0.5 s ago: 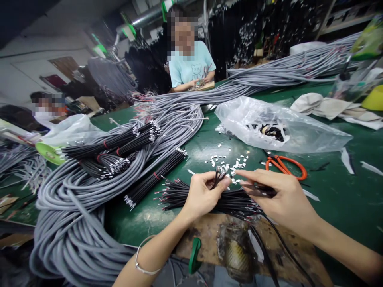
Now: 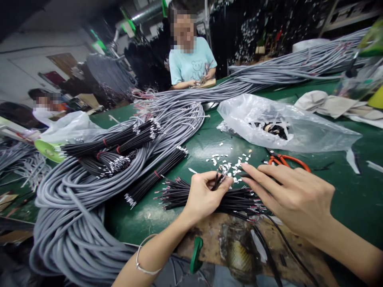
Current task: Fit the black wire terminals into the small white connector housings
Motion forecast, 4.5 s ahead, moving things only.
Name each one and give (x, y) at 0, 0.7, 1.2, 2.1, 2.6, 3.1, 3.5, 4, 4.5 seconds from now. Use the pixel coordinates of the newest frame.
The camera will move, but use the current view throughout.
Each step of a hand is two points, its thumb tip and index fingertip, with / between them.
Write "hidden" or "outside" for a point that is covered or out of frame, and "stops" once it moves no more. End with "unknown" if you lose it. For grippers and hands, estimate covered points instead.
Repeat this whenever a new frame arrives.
small bunch of short black wires: (217, 182) (219, 186) (221, 189) (215, 174) (217, 180) (217, 182) (219, 185) stops
small dark metal snips: (261, 190) (255, 199) (251, 206) (264, 182) (264, 189) (258, 195) (253, 201) (247, 207) (256, 191)
left hand: (234, 179)/(226, 191) (235, 184)/(232, 192) (236, 188)/(231, 195) (229, 173)/(231, 181) (233, 180)/(229, 184) (232, 180)/(228, 186) (233, 181)/(230, 187) (233, 188)/(234, 189) (236, 188)/(233, 188)
right hand: (250, 180)/(245, 166) (253, 184)/(241, 177) (257, 186)/(248, 188) (256, 179)/(246, 174) (248, 185)/(236, 175) (248, 180)/(245, 168) (252, 185)/(241, 176) (253, 186)/(243, 186) (242, 190)/(245, 200)

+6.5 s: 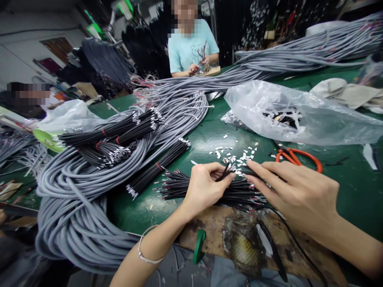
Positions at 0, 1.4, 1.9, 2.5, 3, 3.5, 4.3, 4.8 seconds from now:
small bunch of short black wires: (223, 174) (224, 177) (226, 178) (228, 182) (227, 184) (228, 185) (227, 179) (226, 172)
small dark metal snips: (263, 183) hidden (262, 189) (263, 187) (264, 188) (262, 190) (255, 184) (273, 177)
left hand: (236, 175)/(229, 181) (236, 178)/(232, 183) (240, 180)/(236, 183) (239, 185)/(239, 187) (239, 188)/(239, 192) (239, 189)/(243, 192) (250, 188)/(243, 185) (244, 176)/(244, 174)
right hand: (253, 177)/(250, 163) (254, 178)/(247, 173) (261, 183)/(243, 177) (254, 186)/(249, 189) (256, 192)/(245, 194) (253, 195)/(246, 199) (242, 190)/(246, 199) (251, 176)/(242, 172)

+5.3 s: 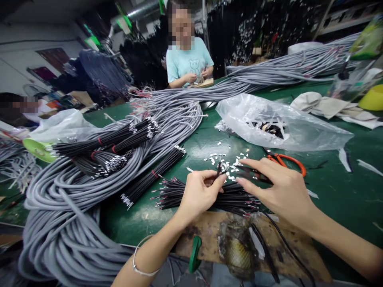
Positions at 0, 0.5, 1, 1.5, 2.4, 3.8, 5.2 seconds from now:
small bunch of short black wires: (217, 174) (217, 181) (217, 183) (219, 186) (216, 182) stops
small dark metal snips: (254, 175) (256, 179) (256, 183) (255, 184) (253, 183) (253, 185) (254, 186)
left hand: (228, 176)/(226, 187) (233, 181)/(217, 192) (233, 182)/(215, 192) (234, 185)/(230, 189) (229, 180)/(218, 187) (236, 185)/(224, 191) (238, 187)/(230, 192)
right hand: (244, 177)/(241, 164) (243, 179)/(239, 166) (237, 181)/(234, 174) (240, 181)/(237, 185) (237, 181)/(232, 171) (236, 180)/(238, 188) (241, 182)/(232, 178)

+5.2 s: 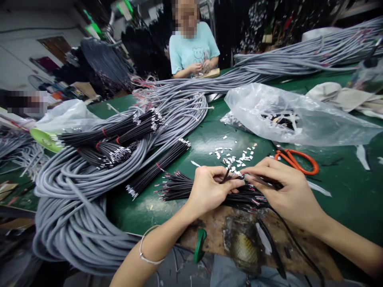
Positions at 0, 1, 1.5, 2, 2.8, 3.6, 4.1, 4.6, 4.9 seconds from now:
small bunch of short black wires: (225, 176) (225, 174) (220, 170) (222, 171) (226, 175) (214, 170) stops
small dark metal snips: (264, 181) (263, 175) (270, 174) (268, 182) (266, 184) (257, 186) (266, 184) (262, 177) (266, 177)
left hand: (246, 182)/(237, 187) (252, 182)/(242, 184) (244, 174)/(234, 172) (249, 179)/(236, 176) (252, 179)/(245, 183) (233, 175)/(236, 177) (240, 172)/(235, 178) (235, 169)/(233, 182) (233, 169)/(234, 179)
right hand: (250, 177)/(240, 173) (249, 181)/(248, 186) (251, 170)/(244, 158) (248, 176)/(238, 171) (251, 182)/(242, 179) (259, 179)/(242, 171) (254, 180)/(241, 164) (247, 177)/(240, 160) (250, 171)/(241, 164)

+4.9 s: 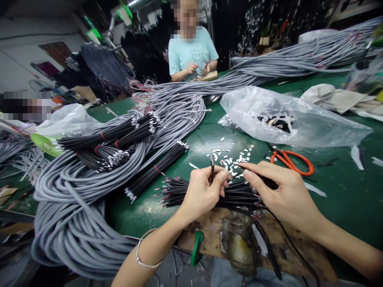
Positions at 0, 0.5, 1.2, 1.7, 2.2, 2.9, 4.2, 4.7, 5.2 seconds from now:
small bunch of short black wires: (212, 172) (216, 174) (215, 172) (226, 180) (220, 163) (222, 173) (221, 178) (227, 180) (226, 182)
small dark metal snips: (261, 179) (261, 182) (263, 182) (260, 178) (263, 180) (262, 186) (262, 184) (269, 181) (261, 184)
left hand: (229, 171)/(230, 181) (232, 173)/(232, 181) (236, 175)/(234, 187) (250, 187)/(243, 187) (230, 165)/(235, 161) (238, 172)/(232, 183) (237, 178)/(228, 181) (241, 179)/(236, 193) (244, 181)/(239, 189)
right hand: (245, 173)/(237, 165) (244, 175)/(236, 172) (245, 177)/(236, 174) (242, 176)/(247, 187) (251, 174)/(245, 173) (251, 183)/(234, 166) (245, 179)/(235, 171) (249, 179)/(243, 176) (251, 182)/(244, 182)

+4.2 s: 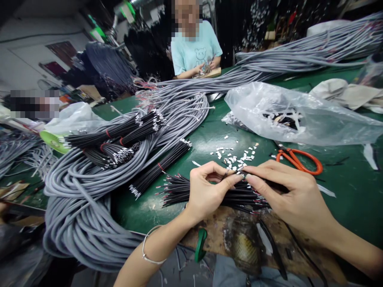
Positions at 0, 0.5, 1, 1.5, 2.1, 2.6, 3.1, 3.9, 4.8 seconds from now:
small dark metal snips: (268, 183) (276, 179) (267, 182) (272, 183) (273, 183) (274, 170) (267, 186) (270, 188) (271, 185)
left hand: (242, 176)/(233, 180) (246, 178)/(241, 192) (249, 180)/(244, 187) (249, 184)/(243, 184) (250, 183)/(241, 184) (247, 184)/(249, 190) (242, 176)/(238, 177) (242, 178)/(231, 182) (240, 178)/(236, 181)
right hand: (250, 177)/(240, 169) (254, 177)/(248, 174) (256, 180)/(250, 181) (254, 179)/(244, 174) (251, 178)/(243, 178) (253, 167)/(251, 167) (255, 183)/(236, 165) (249, 181)/(238, 169) (249, 178)/(239, 173)

